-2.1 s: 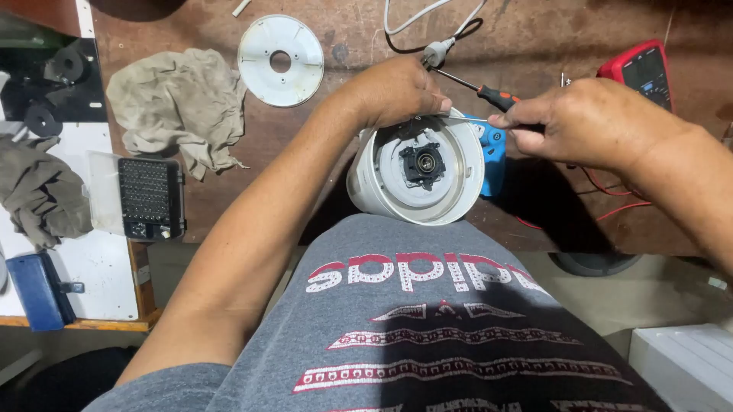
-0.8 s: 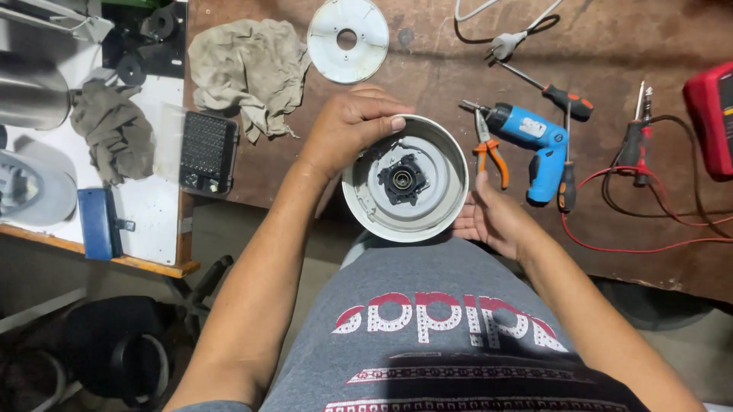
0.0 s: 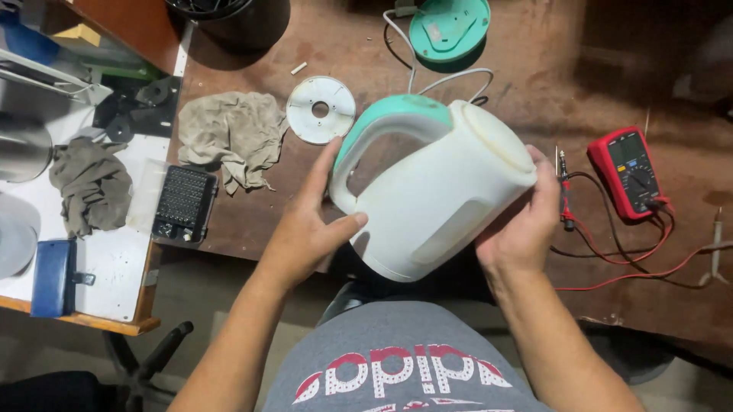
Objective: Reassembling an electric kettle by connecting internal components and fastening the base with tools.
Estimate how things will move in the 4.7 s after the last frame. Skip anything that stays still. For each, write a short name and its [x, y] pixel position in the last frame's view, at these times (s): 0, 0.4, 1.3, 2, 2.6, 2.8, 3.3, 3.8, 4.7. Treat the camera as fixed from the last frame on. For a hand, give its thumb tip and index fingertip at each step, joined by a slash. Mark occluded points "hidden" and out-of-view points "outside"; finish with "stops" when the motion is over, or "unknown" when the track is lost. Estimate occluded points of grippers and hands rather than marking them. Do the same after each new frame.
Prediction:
white electric kettle: [435, 192] [412, 229] [378, 212] [368, 200] [358, 143] [370, 137] [368, 126] [375, 104] [362, 83]
green kettle handle cover: [389, 110] [339, 207] [328, 202] [348, 175] [347, 137] [356, 130] [375, 115] [384, 93] [373, 70]
left hand: [369, 229]/[337, 139] [351, 189]/[339, 194] [337, 207]/[326, 189] [349, 195]/[353, 154] [344, 81]/[347, 80] [354, 76]/[351, 73] [376, 51]/[367, 57] [374, 27]/[369, 36] [370, 31]/[354, 26]
right hand: [543, 167]/[520, 150] [461, 256]/[476, 196] [427, 234]/[435, 205] [436, 197]/[440, 184] [364, 206]/[370, 182] [374, 201]/[376, 179] [386, 187]/[391, 173] [396, 164]/[396, 151] [395, 152]/[393, 142]

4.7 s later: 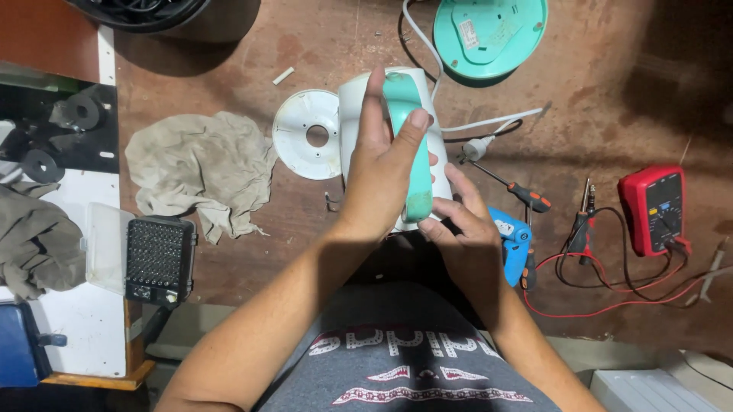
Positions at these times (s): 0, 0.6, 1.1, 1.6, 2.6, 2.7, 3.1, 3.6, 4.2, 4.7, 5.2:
white electric kettle: [392, 147] [374, 157] [381, 179] [370, 185] [352, 181] [352, 183] [345, 187] [345, 188] [333, 197] [335, 196] [342, 199]
green kettle handle cover: [415, 149] [352, 145] [310, 180] [290, 199] [268, 205] [269, 208] [261, 210] hidden hidden hidden hidden
black-handled flat screwdriver: [529, 261] [529, 261] [529, 261] [529, 261] [529, 261] [529, 261] [529, 261] [529, 261] [532, 265] [557, 252] [437, 289]
left hand: [420, 111]/[382, 66] [384, 202]/[349, 149] [352, 227]/[340, 195] [343, 248]/[334, 236] [328, 259]/[319, 238] [327, 261]/[317, 239] [329, 264]/[327, 261] [360, 273]/[352, 250] [400, 252]/[385, 231] [401, 248]/[388, 243] [410, 246]/[392, 249]
right hand: [427, 223]/[424, 207] [412, 231]/[415, 204] [407, 244]/[421, 215] [383, 255]/[393, 228] [352, 272]/[343, 240] [352, 271]/[343, 239] [349, 269]/[338, 240] [381, 271]/[361, 245] [525, 277]/[539, 259] [550, 268]/[556, 264] [443, 303]/[437, 273]

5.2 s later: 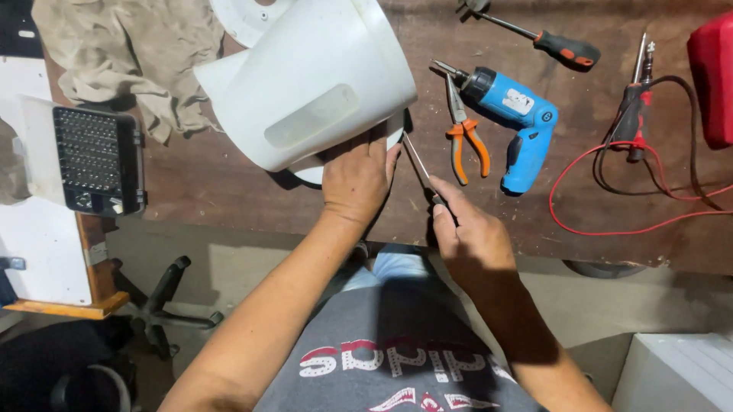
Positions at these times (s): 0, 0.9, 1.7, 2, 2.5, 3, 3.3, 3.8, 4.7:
white electric kettle: [309, 82] [324, 86] [326, 89] [331, 88] [328, 81] [311, 60] [317, 101] [340, 112] [324, 101]
green kettle handle cover: hidden hidden hidden hidden [397, 149] [390, 146] [401, 164] [408, 145] [189, 153]
black-handled flat screwdriver: [433, 192] [422, 200] [418, 196] [422, 186] [414, 188] [517, 175] [562, 124] [564, 135] [564, 135]
left hand: [400, 146]/[379, 152] [403, 144]/[383, 150] [406, 146]/[384, 153] [406, 146]/[386, 151] [407, 146]/[386, 153] [394, 151]/[379, 142] [381, 146]/[382, 147] [416, 151]/[394, 123] [295, 163]/[253, 114]
right hand: [441, 211]/[434, 176] [426, 209]/[423, 177] [423, 211]/[421, 181] [428, 206]/[426, 181] [421, 204]/[418, 180] [515, 191]/[525, 153] [558, 146]/[566, 113] [415, 128]/[399, 91] [335, 104]/[304, 50]

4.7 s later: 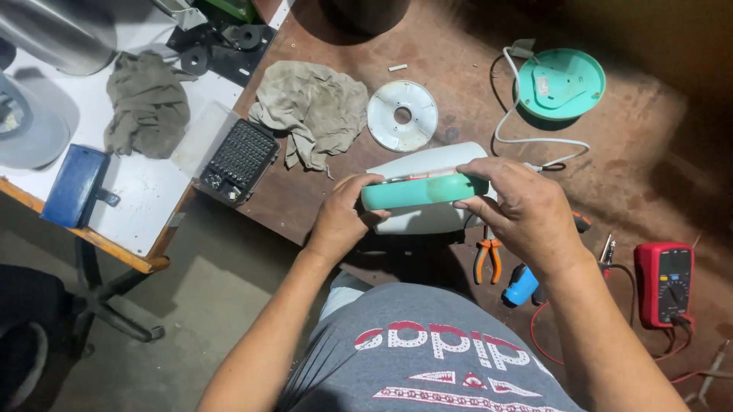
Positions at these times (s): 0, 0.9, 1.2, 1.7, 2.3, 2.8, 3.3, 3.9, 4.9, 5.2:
white electric kettle: [426, 189] [437, 198] [407, 217] [403, 215] [412, 219] [416, 220] [419, 220] [434, 222] [437, 225] [439, 224]
green kettle handle cover: [421, 191] [674, 174] outside stops
blue cordless screwdriver: [521, 285] [521, 285] [521, 285] [521, 285] [527, 247] [556, 257] [576, 329] [547, 316] [556, 298] [580, 310]
switch assembly with green button: hidden [398, 211] [434, 229] [455, 247] [461, 248] stops
left hand: [386, 216]/[381, 177] [393, 229]/[397, 196] [416, 248]/[433, 212] [431, 259]/[454, 231] [420, 267]/[432, 223] [426, 267]/[435, 233] [456, 257]/[458, 243] [451, 251]/[451, 244] stops
right hand: [461, 196]/[462, 168] [654, 218]/[624, 221] [631, 227]/[619, 232] [542, 291]/[542, 275] [515, 261]/[553, 255] [553, 267]/[578, 271] [572, 365]/[571, 315] [545, 349]/[542, 302] [547, 329]/[547, 288] [575, 329]/[556, 304]

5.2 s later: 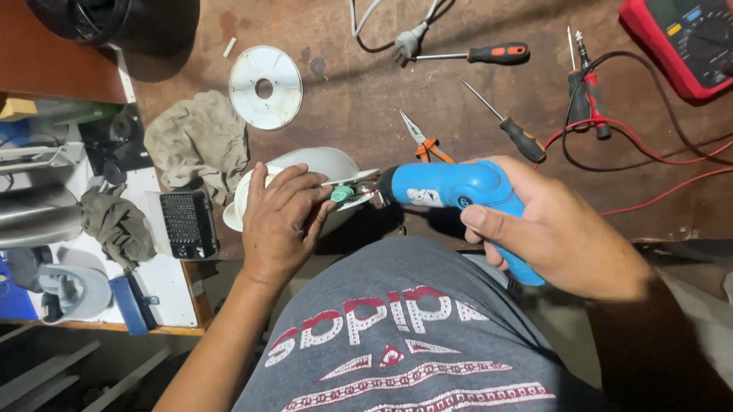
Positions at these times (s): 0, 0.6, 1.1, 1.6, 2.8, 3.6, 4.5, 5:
white electric kettle: [300, 189] [297, 190] [294, 191] [288, 189] [286, 191] [279, 196] [287, 190] [287, 192]
blue cordless screwdriver: [460, 190] [442, 205] [416, 208] [423, 200] [453, 194] [487, 177] [475, 109] [475, 109]
left hand: [331, 201]/[328, 195] [332, 201]/[327, 194] [332, 201]/[327, 193] [331, 200]/[326, 195] [331, 199]/[325, 189] [353, 214]/[348, 173] [346, 208]/[331, 164] [344, 209]/[331, 164]
right hand: [466, 214]/[454, 190] [450, 239]/[445, 189] [435, 258]/[424, 183] [441, 249]/[432, 178] [460, 231]/[458, 173] [517, 206]/[504, 173] [389, 188]/[387, 170] [370, 181]/[369, 172]

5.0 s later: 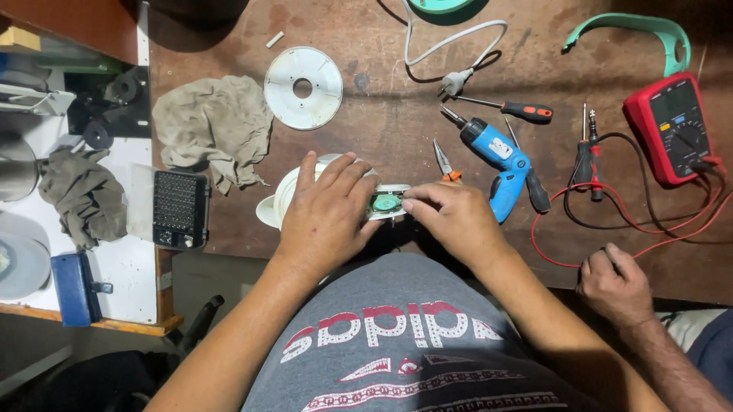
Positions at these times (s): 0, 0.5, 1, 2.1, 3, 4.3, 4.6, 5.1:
switch assembly with green button: [387, 201] [387, 201] [387, 201] [391, 198] [386, 194] [382, 198] [384, 196] [399, 215]
left hand: [377, 223]/[375, 179] [377, 221]/[374, 181] [377, 221]/[373, 186] [367, 205]/[376, 168] [376, 215]/[372, 162] [376, 216]/[374, 174] stops
right hand: [404, 202]/[404, 193] [410, 196]/[414, 195] [400, 109]/[401, 112] [383, 202]/[417, 203] [408, 205]/[406, 193] [410, 202]/[403, 205] [412, 202]/[406, 204] [417, 213]/[409, 206]

